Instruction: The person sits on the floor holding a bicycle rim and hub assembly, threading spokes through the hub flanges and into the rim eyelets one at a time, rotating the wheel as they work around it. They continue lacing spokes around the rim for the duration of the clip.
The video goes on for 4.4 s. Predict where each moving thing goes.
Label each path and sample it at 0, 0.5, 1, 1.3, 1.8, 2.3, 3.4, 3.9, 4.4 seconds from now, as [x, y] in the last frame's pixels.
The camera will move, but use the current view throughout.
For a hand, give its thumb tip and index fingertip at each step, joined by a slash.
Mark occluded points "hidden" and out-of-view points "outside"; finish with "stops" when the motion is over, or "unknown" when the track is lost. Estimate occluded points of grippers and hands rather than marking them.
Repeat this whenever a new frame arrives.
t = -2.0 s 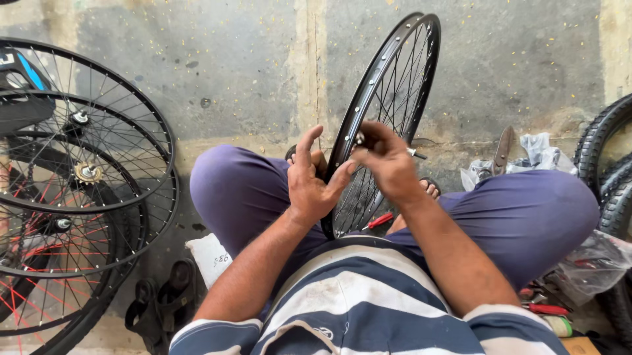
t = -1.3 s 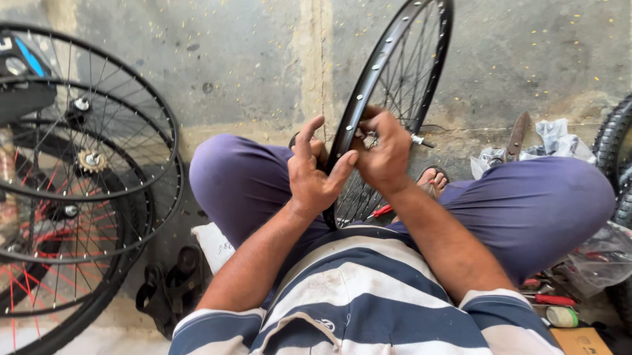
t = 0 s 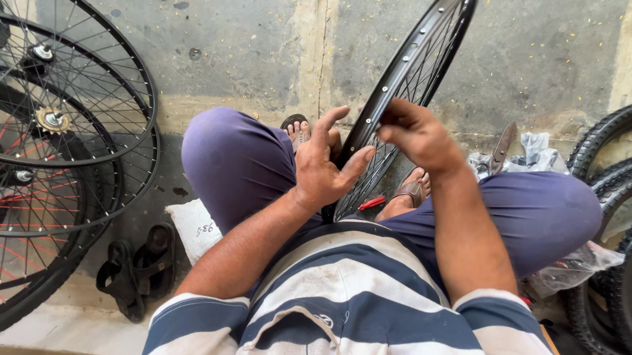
black spoked bicycle wheel: [398, 108] [403, 116] [395, 114] [376, 109] [379, 112] [385, 115] [437, 127] [431, 100] [404, 84]
small round metal spoke key: [387, 131] [382, 133] [377, 135] [345, 105] [340, 83] [356, 78] hidden hidden hidden
clear plastic bag of bicycle parts: [571, 268] [571, 268] [571, 268] [571, 268] [571, 268] [571, 268] [571, 268] [571, 268] [597, 278]
left hand: [372, 150]/[341, 107] [367, 152]/[339, 110] [380, 112]/[350, 55] [351, 68]/[353, 39] [318, 78]/[325, 55] [331, 76]/[338, 58] [383, 124]/[388, 72] [377, 85]/[402, 48] [349, 51]/[368, 13]
right hand: [375, 136]/[365, 109] [354, 126]/[359, 99] [357, 131]/[367, 112] [353, 106]/[351, 97] [347, 61]/[336, 58] [343, 87]/[343, 66] [574, 232]/[573, 227] [463, 275]/[469, 275] [536, 250]/[587, 267]

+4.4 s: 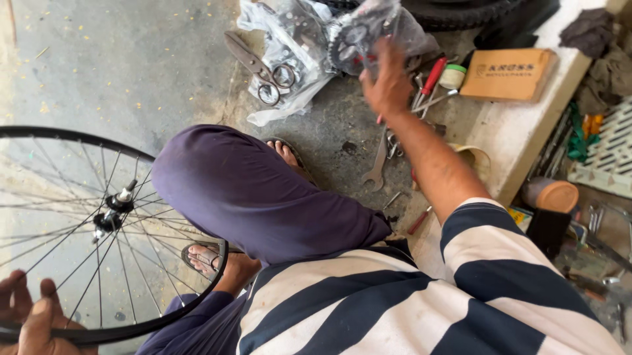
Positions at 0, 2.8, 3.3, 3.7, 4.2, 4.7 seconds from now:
black spoked bicycle wheel: [113, 212] hidden [104, 201] [110, 219] [118, 242] [103, 251]
brass-coloured freewheel sprocket: hidden hidden hidden [440, 60] [187, 162] [165, 186]
clear plastic bag of bicycle parts: [380, 35] [385, 122] [385, 122] [385, 122] hidden hidden
right hand: [358, 63]/[384, 18] [433, 188]/[432, 161] [404, 180]/[409, 161] [456, 52]/[434, 45] [197, 186]/[168, 153] [183, 202]/[142, 179]

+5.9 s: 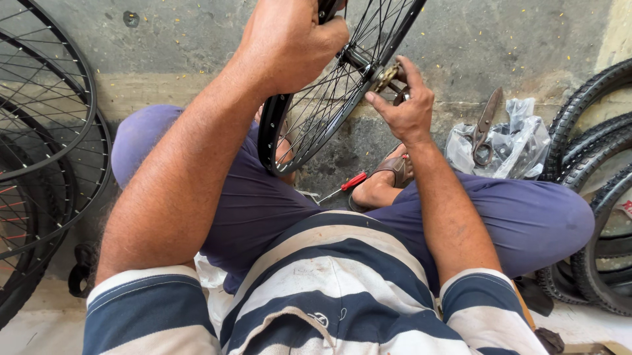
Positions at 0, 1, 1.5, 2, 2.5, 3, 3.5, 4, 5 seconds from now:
black spoked bicycle wheel: [351, 59] [352, 58] [353, 57] [355, 57] [356, 55] [358, 56] [376, 61] [374, 67] [405, 95]
brass-coloured freewheel sprocket: [386, 77] [382, 75] [380, 75] [379, 73] [379, 71] [380, 72] [385, 81] [377, 80] [418, 112]
left hand: [333, 22]/[325, 15] [340, 23]/[329, 13] [336, 22]/[325, 12] [330, 21]/[329, 9] [335, 19]/[332, 8] [336, 21]/[335, 6] [361, 47]/outside [345, 36]/outside [373, 139]/[382, 62]
right hand: [362, 91]/[395, 47] [362, 87]/[405, 41] [356, 108]/[422, 39] [360, 106]/[422, 43] [358, 103]/[411, 42] [359, 96]/[403, 43] [371, 75]/[392, 50] [364, 94]/[385, 66] [425, 75]/[440, 77]

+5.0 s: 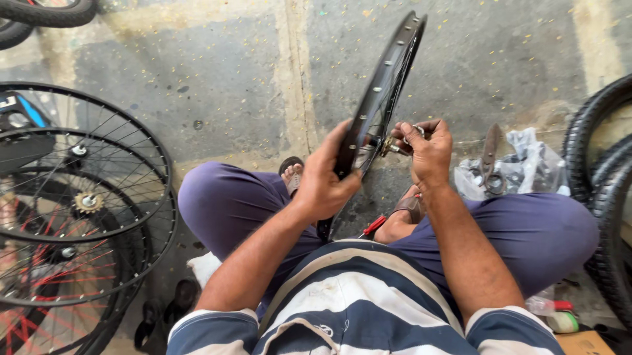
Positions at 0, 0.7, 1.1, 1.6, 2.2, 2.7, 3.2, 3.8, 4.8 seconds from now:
black spoked bicycle wheel: [373, 136] [359, 133] [363, 130] [368, 113] [398, 104] [415, 100] [417, 110] [416, 104] [415, 111]
small round metal spoke key: [417, 133] [415, 152] hidden hidden hidden hidden hidden hidden hidden
brass-coloured freewheel sprocket: [386, 146] [381, 136] [385, 134] [390, 113] [413, 107] [433, 101] [433, 111] [432, 104] [428, 109]
left hand: [358, 172]/[351, 117] [332, 149]/[326, 104] [342, 140]/[333, 91] [364, 84]/[360, 71] [369, 96]/[374, 77] [424, 171]/[410, 171] [421, 160]/[401, 161] [418, 166]/[401, 154] [419, 157]/[411, 169]
right hand: [406, 124]/[419, 124] [413, 117]/[415, 125] [359, 159]/[357, 179] [356, 164]/[354, 177] [418, 119]/[419, 115] [452, 113]/[481, 92] [461, 120]/[495, 98] [446, 122]/[475, 113] [437, 130]/[472, 124]

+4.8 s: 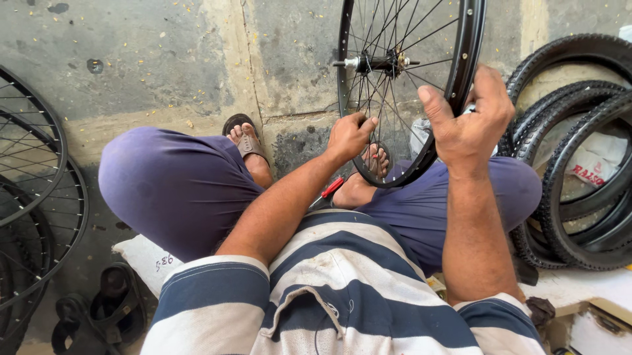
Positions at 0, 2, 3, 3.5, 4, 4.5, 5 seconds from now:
black spoked bicycle wheel: [385, 64] [357, 58] [360, 60] [362, 61] [383, 80] [390, 65] [372, 75]
brass-coloured freewheel sprocket: [400, 63] [358, 46] hidden hidden [373, 61] [366, 63] [359, 65]
left hand: [381, 114]/[370, 127] [20, 147]/[18, 143] [255, 167]/[254, 172] [159, 191]/[161, 194] [294, 150]/[272, 107] [308, 127]/[299, 89] [309, 153]/[296, 112]
right hand: [422, 90]/[452, 85] [443, 45]/[478, 2] unknown

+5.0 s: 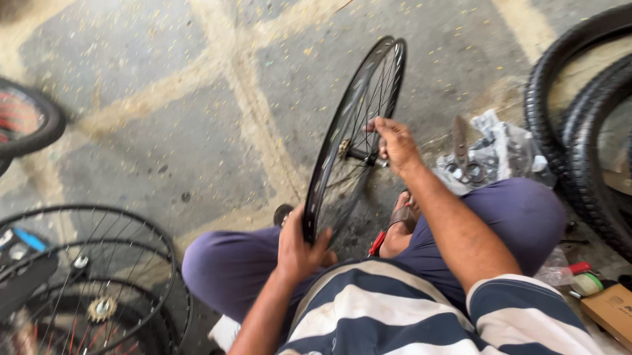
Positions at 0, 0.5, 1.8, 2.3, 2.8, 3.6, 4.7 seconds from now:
black spoked bicycle wheel: [357, 152] [355, 170] [324, 178] [329, 171] [335, 167] [347, 156] [351, 162]
small round metal spoke key: hidden hidden [339, 164] [314, 181] hidden hidden hidden
brass-coloured freewheel sprocket: [345, 149] [343, 169] [314, 181] hidden hidden hidden [325, 175]
left hand: [327, 228]/[306, 200] [318, 213]/[299, 170] [314, 212]/[286, 173] [318, 214]/[286, 175] [323, 223]/[296, 168] [355, 234]/[308, 175] [354, 234]/[311, 180]
right hand: [374, 114]/[365, 122] [374, 118]/[381, 134] [342, 158]/[342, 158] [310, 196]/[314, 180] [327, 176]/[319, 170] [369, 187]/[362, 171] [355, 196]/[344, 178]

